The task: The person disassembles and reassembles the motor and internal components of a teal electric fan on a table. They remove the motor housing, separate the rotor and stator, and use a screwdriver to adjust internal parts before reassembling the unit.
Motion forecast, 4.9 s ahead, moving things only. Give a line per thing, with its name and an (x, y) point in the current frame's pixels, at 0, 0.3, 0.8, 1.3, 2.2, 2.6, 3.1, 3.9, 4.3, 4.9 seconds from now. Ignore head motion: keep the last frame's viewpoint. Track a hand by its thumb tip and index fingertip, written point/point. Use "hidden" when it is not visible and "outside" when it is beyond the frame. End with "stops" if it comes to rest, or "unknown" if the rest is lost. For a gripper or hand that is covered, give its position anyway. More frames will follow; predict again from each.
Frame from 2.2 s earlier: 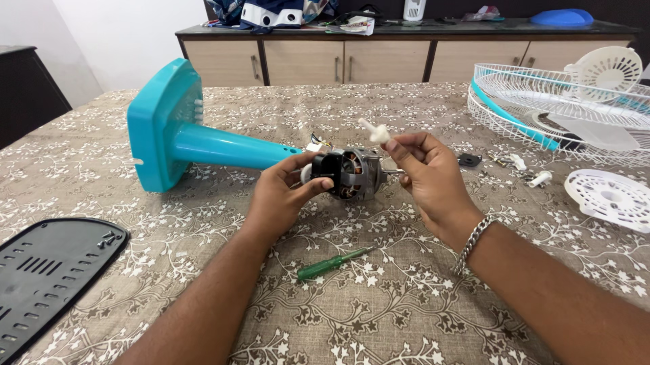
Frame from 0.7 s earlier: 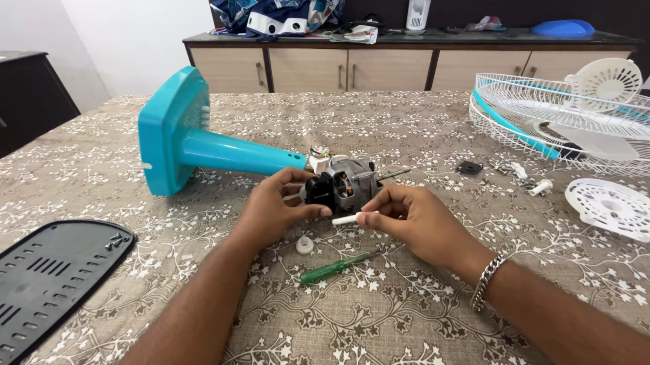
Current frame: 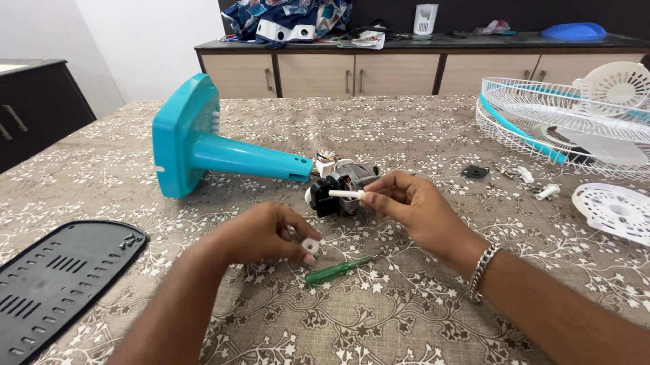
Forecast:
white plastic gear shaft: (347, 194) (353, 165) (360, 177) (355, 182) (346, 189) (357, 183) (347, 187) (347, 191) (353, 190) (459, 130)
small white plastic gear: (310, 246) (316, 170) (353, 178) (339, 176) (358, 190) (343, 179) (358, 189) (353, 192) (363, 195) (462, 134)
left hand: (306, 264)/(312, 239) (320, 189)/(316, 167) (349, 184)/(347, 170) (335, 189)/(335, 167) (355, 202)/(353, 177) (341, 189)/(341, 168) (354, 200)/(354, 173) (346, 200)/(345, 182) (358, 205)/(347, 164) (296, 155)/(297, 152)
right hand: (369, 200)/(366, 197) (376, 172)/(370, 171) (382, 180)/(377, 176) (377, 185)/(371, 184) (372, 188)/(363, 201) (374, 190)/(372, 188) (373, 195)/(368, 195) (374, 202)/(363, 195) (375, 204)/(362, 179) (473, 145)/(468, 136)

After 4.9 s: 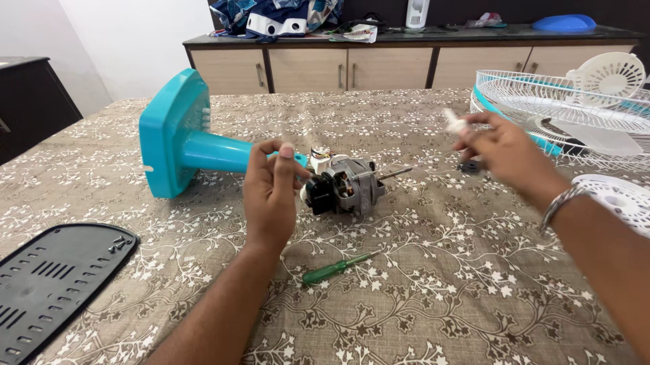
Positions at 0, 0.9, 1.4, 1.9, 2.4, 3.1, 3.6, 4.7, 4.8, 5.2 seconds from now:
fan motor with black gearbox: (345, 189) (345, 189) (345, 189) (345, 189) (331, 185) (349, 185) (351, 184) (370, 166) (366, 168) (358, 164)
teal fan stand: (195, 145) (195, 145) (195, 145) (195, 145) (195, 145) (177, 153) (180, 150) (185, 148) (180, 147) (177, 148)
green screwdriver: (335, 269) (335, 269) (335, 269) (335, 269) (323, 269) (422, 177) (412, 170) (429, 164) (419, 164) (404, 159)
white plastic gear shaft: (454, 122) (474, 151) stops
small white plastic gear: (457, 126) (478, 151) stops
left hand: (286, 150)/(288, 147) (249, 152)/(268, 162) (244, 151)/(267, 163) (239, 151)/(258, 166) (322, 209)/(312, 175) (353, 194)/(327, 185) (315, 173)/(324, 187) (302, 162)/(320, 177) (307, 165)/(328, 167) (321, 160)/(332, 159)
right hand: (468, 137)/(463, 128) (496, 123)/(490, 115) (538, 158)/(550, 156) (395, 251)/(389, 237) (328, 279)/(312, 262) (379, 185)/(407, 173) (369, 183)/(403, 164) (403, 154)/(404, 169) (401, 158)/(390, 170) (389, 152)/(372, 166)

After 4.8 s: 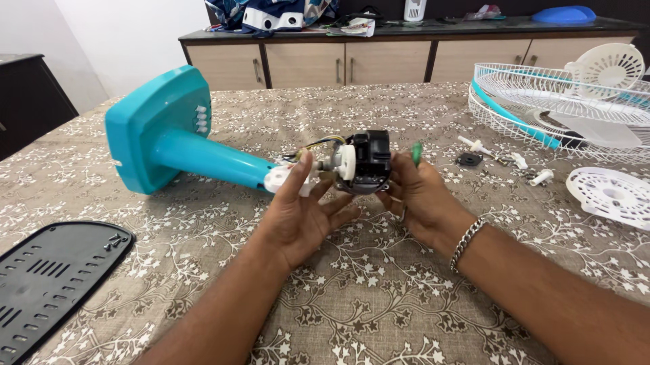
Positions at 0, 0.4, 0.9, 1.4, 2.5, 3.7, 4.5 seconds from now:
fan motor with black gearbox: (361, 161) (353, 157) (342, 163) (344, 162) (347, 165) (343, 166) (346, 161)
green screwdriver: (415, 158) (400, 153) (414, 156) (412, 154) (410, 158) (407, 158) (411, 153)
left hand: (303, 160)/(325, 163) (317, 155)/(329, 155) (336, 156)/(312, 150) (351, 182)/(316, 157) (357, 203)/(325, 134) (326, 139)/(301, 103) (367, 238)/(319, 201)
right hand: (397, 152)/(387, 165) (385, 146)/(369, 161) (380, 157)/(394, 163) (385, 151)/(392, 159) (388, 154)/(390, 168) (385, 153)/(395, 165) (393, 153)/(390, 161)

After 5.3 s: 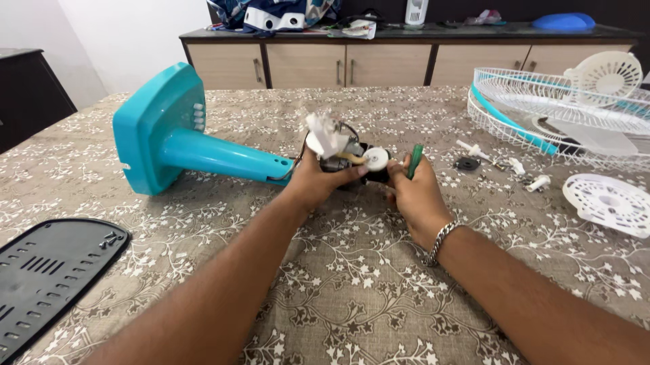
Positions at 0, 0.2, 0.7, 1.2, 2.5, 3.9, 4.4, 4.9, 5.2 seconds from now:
fan motor with black gearbox: (348, 157) (343, 158) (339, 167) (340, 167) (342, 164) (345, 168) (341, 163) stops
green screwdriver: (413, 164) (412, 165) (408, 168) (425, 140) (403, 152) (379, 155) (383, 155) (382, 152) (387, 156)
left hand: (360, 173)/(329, 139) (350, 173)/(326, 140) (348, 190)/(328, 155) (348, 187)/(324, 157) (350, 189)/(322, 165) (348, 191)/(323, 158) (344, 186)/(319, 162) stops
right hand: (392, 165)/(400, 173) (386, 167)/(398, 170) (381, 168)/(392, 167) (436, 125)/(424, 131) (389, 153)/(395, 151) (367, 154)/(362, 128) (377, 152)/(373, 131) (379, 146)/(376, 120) (370, 161)/(375, 144)

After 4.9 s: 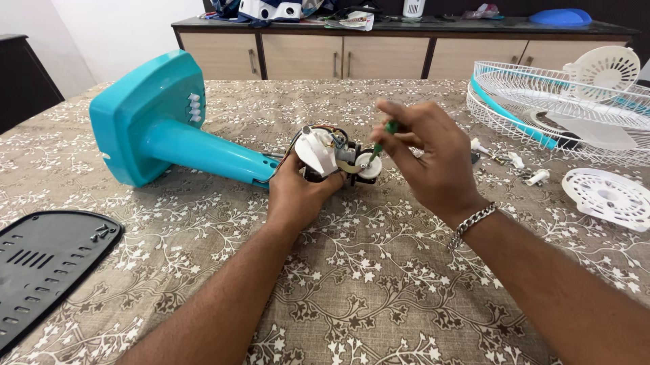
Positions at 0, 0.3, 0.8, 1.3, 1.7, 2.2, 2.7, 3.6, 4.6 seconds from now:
right hand: (378, 136)/(376, 109) (369, 151)/(374, 134) (373, 140)/(367, 116) (358, 133)/(361, 98) (363, 130)/(365, 117) (382, 127)/(372, 113) (378, 135)/(372, 114) (373, 148)/(370, 114) (366, 146)/(362, 115)

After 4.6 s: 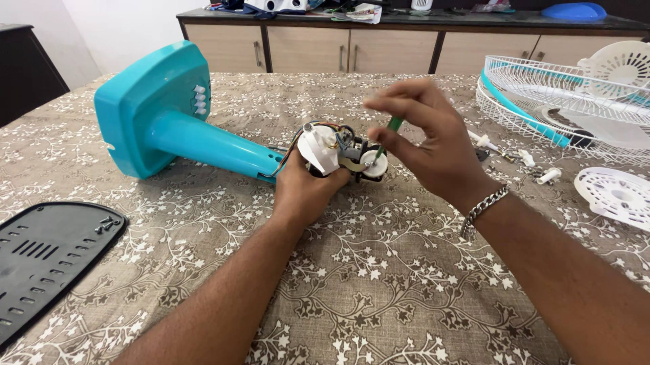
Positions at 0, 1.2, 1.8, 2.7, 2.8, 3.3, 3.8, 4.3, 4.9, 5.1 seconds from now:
green screwdriver: (390, 132) (387, 134) (385, 132) (390, 130) (391, 131) (389, 131) (412, 127) (419, 132) (416, 136) (419, 128)
right hand: (373, 141)/(370, 109) (373, 147)/(369, 114) (379, 131)/(373, 92) (395, 128)/(383, 77) (388, 133)/(377, 89) (386, 127)/(384, 86) (420, 101)/(425, 99) (417, 106)/(422, 103) (410, 112)/(425, 117) (421, 107)/(438, 107)

